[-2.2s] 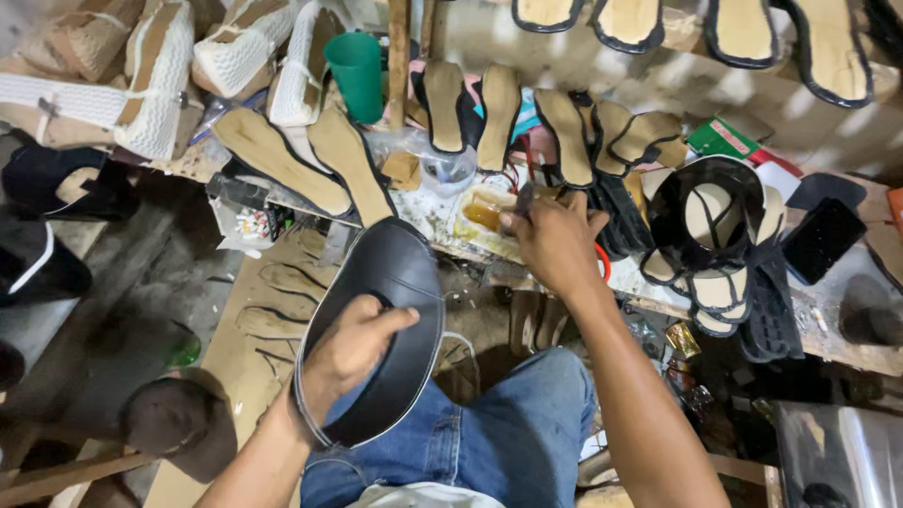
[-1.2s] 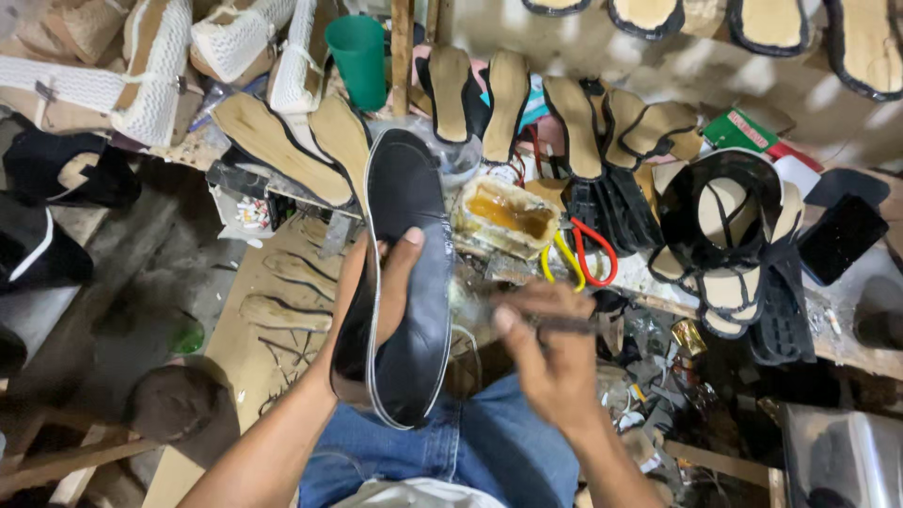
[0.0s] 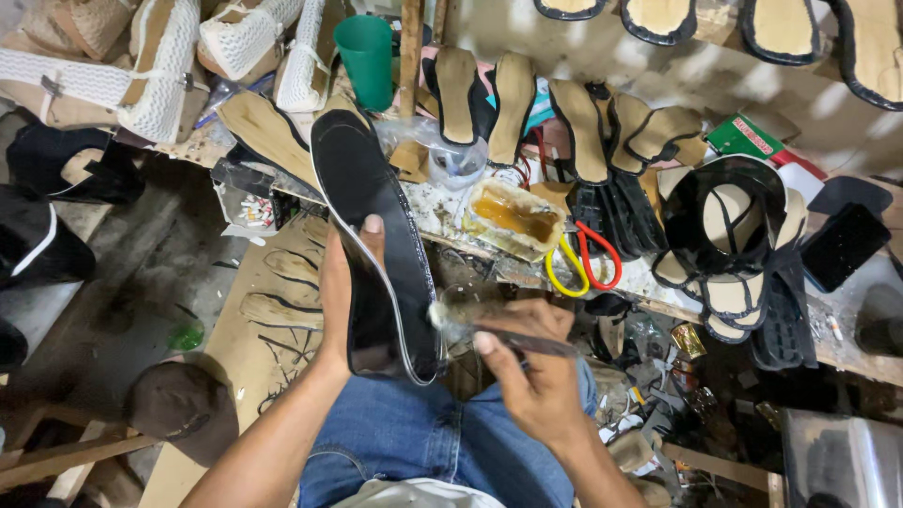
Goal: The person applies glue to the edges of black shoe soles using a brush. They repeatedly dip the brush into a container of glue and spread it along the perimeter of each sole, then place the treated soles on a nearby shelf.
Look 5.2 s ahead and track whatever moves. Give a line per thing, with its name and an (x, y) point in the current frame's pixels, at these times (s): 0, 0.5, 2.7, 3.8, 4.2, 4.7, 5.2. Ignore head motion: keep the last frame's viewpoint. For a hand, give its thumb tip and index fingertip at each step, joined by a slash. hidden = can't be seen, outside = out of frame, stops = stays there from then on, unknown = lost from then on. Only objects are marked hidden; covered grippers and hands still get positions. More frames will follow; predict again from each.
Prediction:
glue brush with dark handle: (502, 336) (483, 287) (698, 263) (688, 321) (604, 260) (558, 195) (546, 206)
black shoe upper with white trim: (725, 214) (725, 214) (725, 214) (558, 394) (316, 351) (335, 385) (392, 310)
left hand: (373, 222)/(373, 200) (390, 235)/(370, 220) (76, 140)/(63, 119) (523, 403)/(538, 383) (389, 332)/(385, 335) (371, 304)/(375, 282) (439, 262)/(440, 234)
right hand: (487, 349)/(490, 339) (418, 344)/(529, 249) (634, 269)/(730, 244) (610, 360)/(726, 306) (571, 258)/(578, 228) (544, 197)/(560, 198) (529, 225)/(538, 217)

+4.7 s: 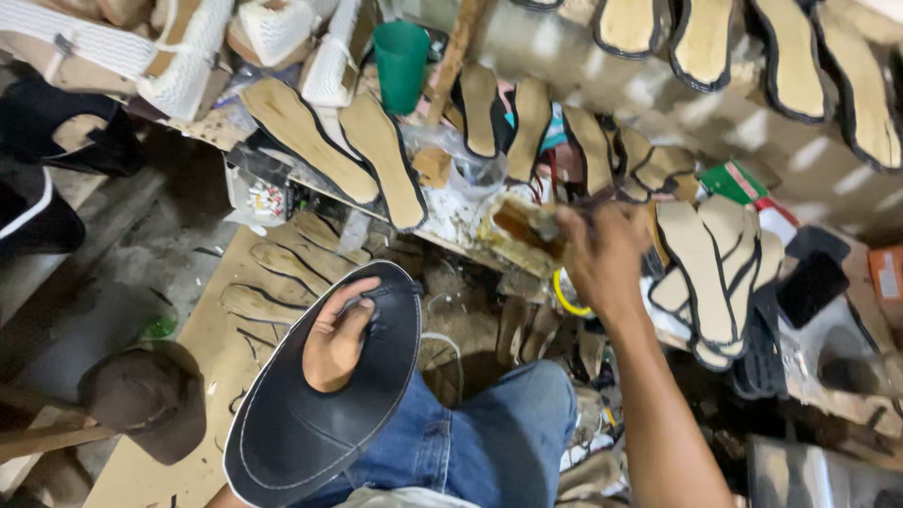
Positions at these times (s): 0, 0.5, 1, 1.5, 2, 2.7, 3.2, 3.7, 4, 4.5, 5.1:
glue brush with dark handle: (576, 214) (561, 224) (582, 276) (568, 275) (567, 270) (602, 244) (587, 279) (548, 292) (547, 256) (604, 230) (580, 285)
black shoe upper with white trim: (327, 384) (401, 313) (481, 298) (468, 302) (461, 311) (452, 305) (438, 310) (426, 291) (438, 308) (422, 313) (441, 300)
left hand: (378, 304)/(383, 282) (460, 267)/(462, 240) (468, 263)/(473, 230) (460, 249)/(466, 227) (474, 235)/(484, 207) (470, 252)/(468, 215) (478, 241)/(467, 197) (431, 211)/(427, 207) (446, 274)/(444, 268) (444, 292)/(442, 276) (476, 264)/(465, 255)
right hand: (563, 215)/(576, 217) (544, 240)/(552, 234) (556, 280)/(562, 264) (547, 276)/(559, 257) (543, 277)/(551, 259) (581, 246)/(568, 246) (552, 276)/(554, 270) (527, 281)/(537, 247) (530, 264)/(529, 241) (580, 249)/(585, 253) (566, 293)/(559, 282)

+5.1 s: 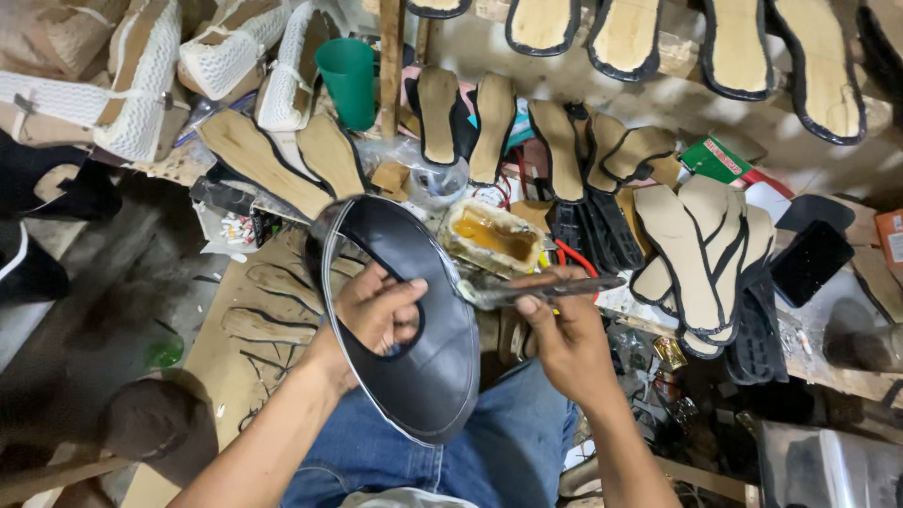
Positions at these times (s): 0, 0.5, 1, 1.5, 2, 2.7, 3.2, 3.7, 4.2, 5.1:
glue brush with dark handle: (539, 291) (511, 288) (536, 268) (559, 235) (532, 282) (549, 259) (528, 269) (483, 290) (512, 217) (549, 309)
black shoe upper with white trim: (398, 319) (385, 310) (324, 277) (324, 311) (328, 307) (359, 317) (389, 348) (393, 308) (349, 331) (389, 305)
left hand: (428, 280)/(420, 270) (422, 309)/(421, 291) (360, 270)/(348, 255) (401, 289)/(404, 306) (400, 293)/(419, 298) (378, 266)/(369, 308) (412, 295)/(411, 281) (399, 253)/(399, 246) (391, 304)/(378, 322) (418, 274)/(407, 296)
right hand: (524, 300)/(518, 290) (494, 300)/(489, 280) (517, 282)/(515, 264) (536, 259)/(555, 270) (514, 292)/(511, 272) (521, 269)/(527, 259) (505, 274)/(502, 256) (442, 323)/(482, 260) (496, 230)/(515, 234) (516, 313)/(507, 308)

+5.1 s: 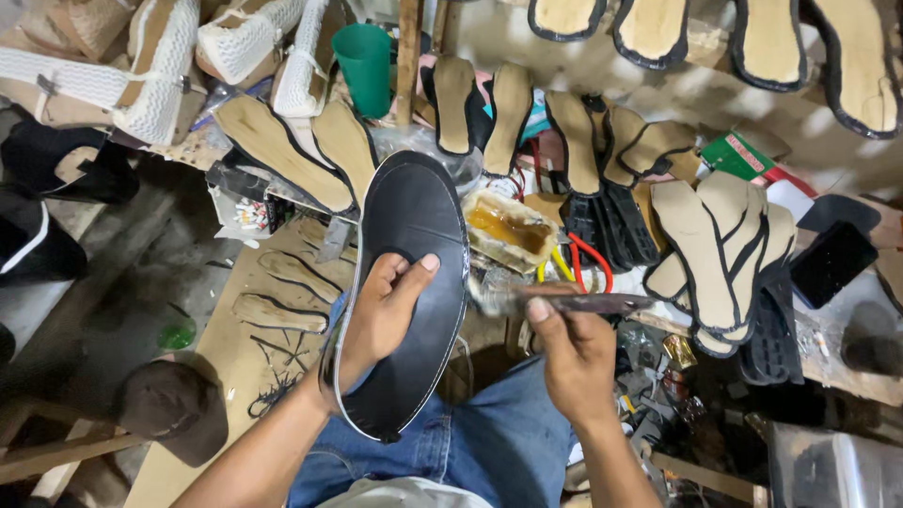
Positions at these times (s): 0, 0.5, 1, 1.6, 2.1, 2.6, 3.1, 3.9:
glue brush with dark handle: (562, 302) (541, 313) (560, 261) (518, 334) (508, 365) (505, 305) (461, 307) (471, 246)
black shoe upper with white trim: (401, 294) (396, 281) (395, 286) (398, 267) (389, 257) (387, 281) (334, 264) outside
left hand: (430, 264)/(419, 285) (420, 250)/(402, 278) (417, 256)/(409, 231) (408, 231)/(397, 255) (381, 242)/(387, 190) (413, 256)/(388, 283) (335, 237)/(325, 236) outside
right hand: (527, 305)/(518, 300) (517, 319)/(511, 304) (533, 266)/(526, 266) (491, 338)/(492, 315) (473, 376)/(476, 362) (485, 313)/(482, 292) (415, 371)/(484, 268) (443, 281)/(484, 211)

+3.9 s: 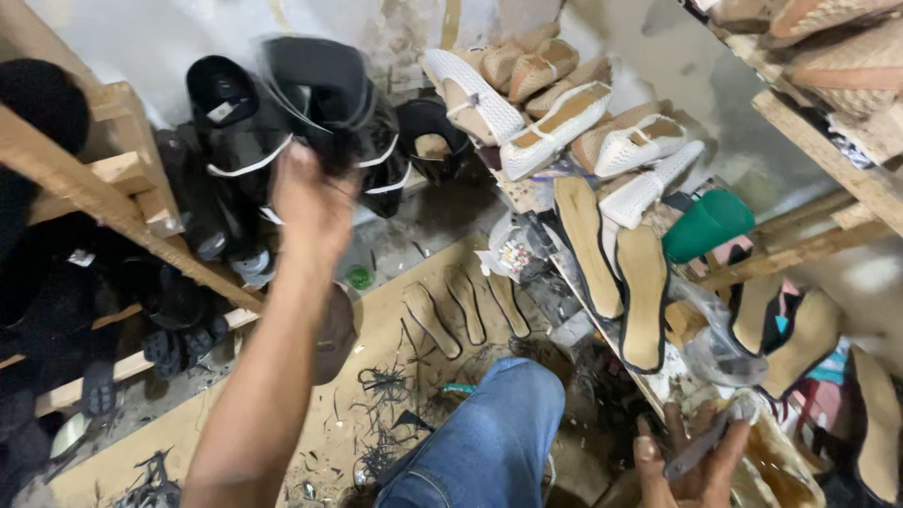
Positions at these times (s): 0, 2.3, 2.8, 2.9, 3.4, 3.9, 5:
glue brush with dark handle: (705, 442) outside outside outside hidden outside outside

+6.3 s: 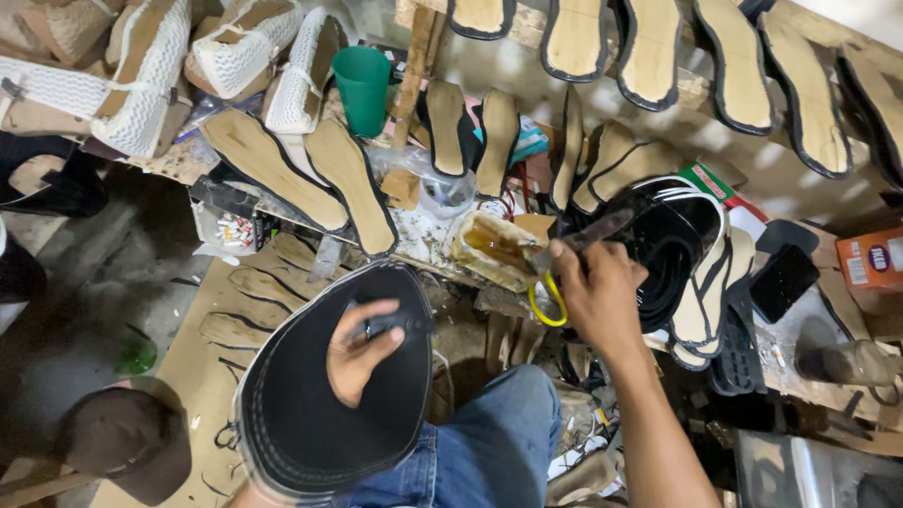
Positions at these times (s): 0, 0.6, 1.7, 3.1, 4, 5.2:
glue brush with dark handle: (581, 237) (578, 328) (572, 296) (521, 327) (553, 285) (560, 323)
black shoe upper with white trim: (339, 384) (467, 300) (359, 355) (435, 343) (388, 334) (361, 308)
left hand: (398, 335)/(392, 304) (470, 293)/(476, 253) (413, 270)/(406, 238) (426, 270)/(408, 249) (395, 291)/(385, 274) (407, 302)/(411, 280)
right hand: (558, 250)/(565, 255) (555, 315)/(558, 290) (530, 298)/(536, 284) (488, 346)/(519, 293) (522, 312)/(524, 301) (534, 328)/(522, 322)

